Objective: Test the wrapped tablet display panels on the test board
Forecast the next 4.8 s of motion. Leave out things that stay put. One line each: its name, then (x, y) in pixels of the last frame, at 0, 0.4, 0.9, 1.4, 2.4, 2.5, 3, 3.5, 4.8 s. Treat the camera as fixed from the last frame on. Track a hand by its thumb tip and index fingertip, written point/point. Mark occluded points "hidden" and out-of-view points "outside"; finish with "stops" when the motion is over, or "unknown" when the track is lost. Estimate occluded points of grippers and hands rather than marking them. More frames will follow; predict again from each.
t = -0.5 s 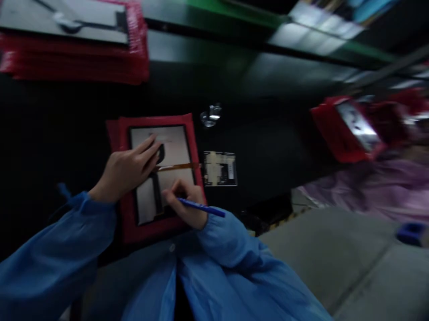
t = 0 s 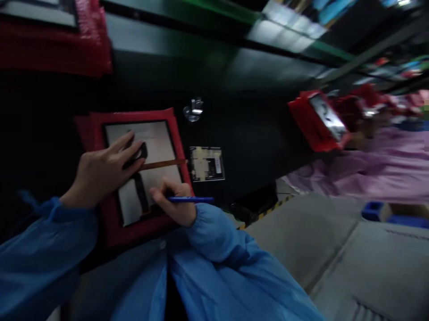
blue pen: (188, 199) (191, 201) (195, 194) (193, 164) (188, 161) (188, 162) (191, 163) (191, 166) (193, 168)
orange flex cable: (164, 163) (164, 163) (164, 163) (169, 170) (167, 157) (168, 157) (165, 159) (166, 160) (168, 167)
left hand: (143, 157)/(143, 142) (138, 157)/(147, 144) (139, 155)/(147, 145) (136, 148)/(151, 174) (159, 153)/(152, 161) (163, 156)/(153, 162) (161, 155)/(150, 161) (161, 156)/(153, 162) (160, 160)/(160, 167)
right hand: (148, 192)/(165, 200) (151, 194)/(167, 204) (165, 180)/(176, 189) (175, 168)/(183, 160) (158, 162)/(173, 150) (155, 164)/(174, 152) (160, 159)/(175, 153) (161, 161)/(174, 155) (160, 166)/(177, 164)

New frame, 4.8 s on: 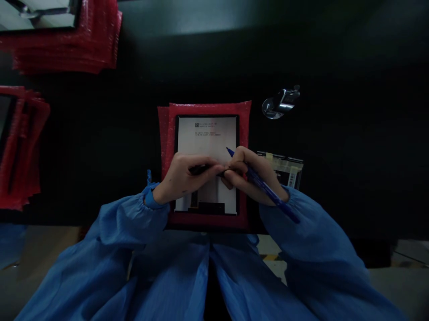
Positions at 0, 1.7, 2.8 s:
tablet display panel: (206, 165) (186, 128) (202, 147)
blue pen: (263, 185) (283, 271) (306, 174)
left hand: (224, 165)/(221, 171) (126, 108)/(156, 101) (158, 117)/(179, 119)
right hand: (220, 170)/(241, 172) (261, 221)/(237, 194) (297, 148)/(289, 147)

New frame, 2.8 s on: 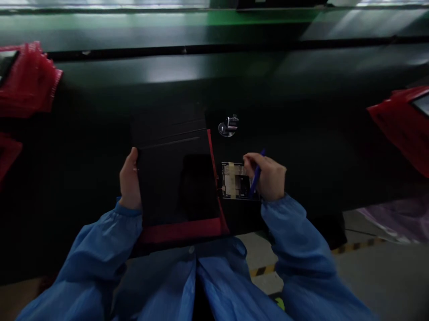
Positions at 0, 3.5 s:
tablet display panel: (176, 165) (195, 186)
blue pen: (257, 175) (231, 126)
left hand: (136, 144)/(155, 144) (165, 158)/(177, 170)
right hand: (246, 157)/(242, 157) (193, 133)/(194, 105)

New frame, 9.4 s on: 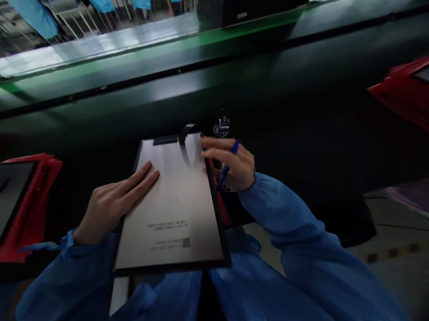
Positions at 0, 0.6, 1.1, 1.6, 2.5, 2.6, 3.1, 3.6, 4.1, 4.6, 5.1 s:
tablet display panel: (172, 201) (182, 179) (184, 178) (184, 178) (185, 182) (184, 181) (116, 202) (116, 197) stops
red bubble wrap sleeve: hidden (179, 137) (179, 137) (179, 137) (179, 141) (179, 140) (116, 161) stops
blue pen: (227, 166) (258, 146) (212, 182) (219, 184) (223, 170) (223, 170) (222, 166) (211, 207) (212, 208) (222, 180) (215, 165)
orange flex cable: hidden (225, 163) (210, 170) (198, 177) (204, 165) (204, 165) (205, 163) (196, 175) (196, 175) (198, 178) (191, 159)
left hand: (139, 193)/(157, 172) (154, 178)/(169, 161) (190, 180)/(197, 171) (190, 179)/(194, 178) (158, 175)/(155, 181) (157, 175)/(155, 181) (94, 196)/(91, 209) (172, 170)/(181, 161) (174, 172)/(186, 162) (176, 166)/(186, 171) (173, 161)/(183, 175)
right hand: (204, 162)/(200, 154) (227, 145)/(244, 139) (196, 177)/(208, 174) (198, 176)/(209, 171) (203, 164)/(216, 163) (203, 164)/(216, 163) (204, 161)/(213, 157) (178, 199)/(188, 203) (182, 201)/(193, 208) (206, 177)/(210, 173) (190, 162)/(204, 161)

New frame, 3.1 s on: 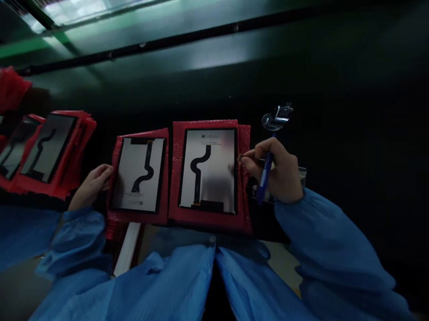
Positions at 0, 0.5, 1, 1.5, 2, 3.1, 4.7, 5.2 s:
blue pen: (266, 171) (237, 216) (236, 215) (257, 185) (259, 169) (244, 179) (301, 192) (226, 205)
orange flex cable: (241, 159) (225, 169) (225, 169) (226, 174) (227, 153) (219, 166) (232, 161) (232, 161)
left hand: (119, 164)/(116, 174) (198, 157)/(210, 149) (200, 160)/(216, 150) (206, 155)/(214, 163) (205, 149)/(212, 168) (217, 167)/(211, 167) (186, 146)/(181, 157) (194, 143)/(191, 165)
right hand: (243, 158)/(256, 156) (200, 193)/(210, 200) (202, 193)/(212, 205) (236, 176)/(243, 172) (226, 157)/(243, 159) (216, 168)/(230, 172) (276, 165)/(267, 156) (214, 206)/(208, 191)

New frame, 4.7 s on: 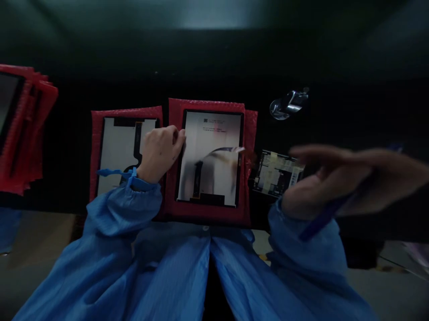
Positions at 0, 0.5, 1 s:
tablet display panel: (210, 158) (220, 162) (207, 125)
blue pen: (345, 198) (238, 204) (307, 237)
left hand: (185, 130)/(178, 144) (199, 128)/(194, 155) (168, 110)/(176, 112)
right hand: (310, 163)/(300, 151) (220, 202)/(221, 189) (293, 205)/(269, 176)

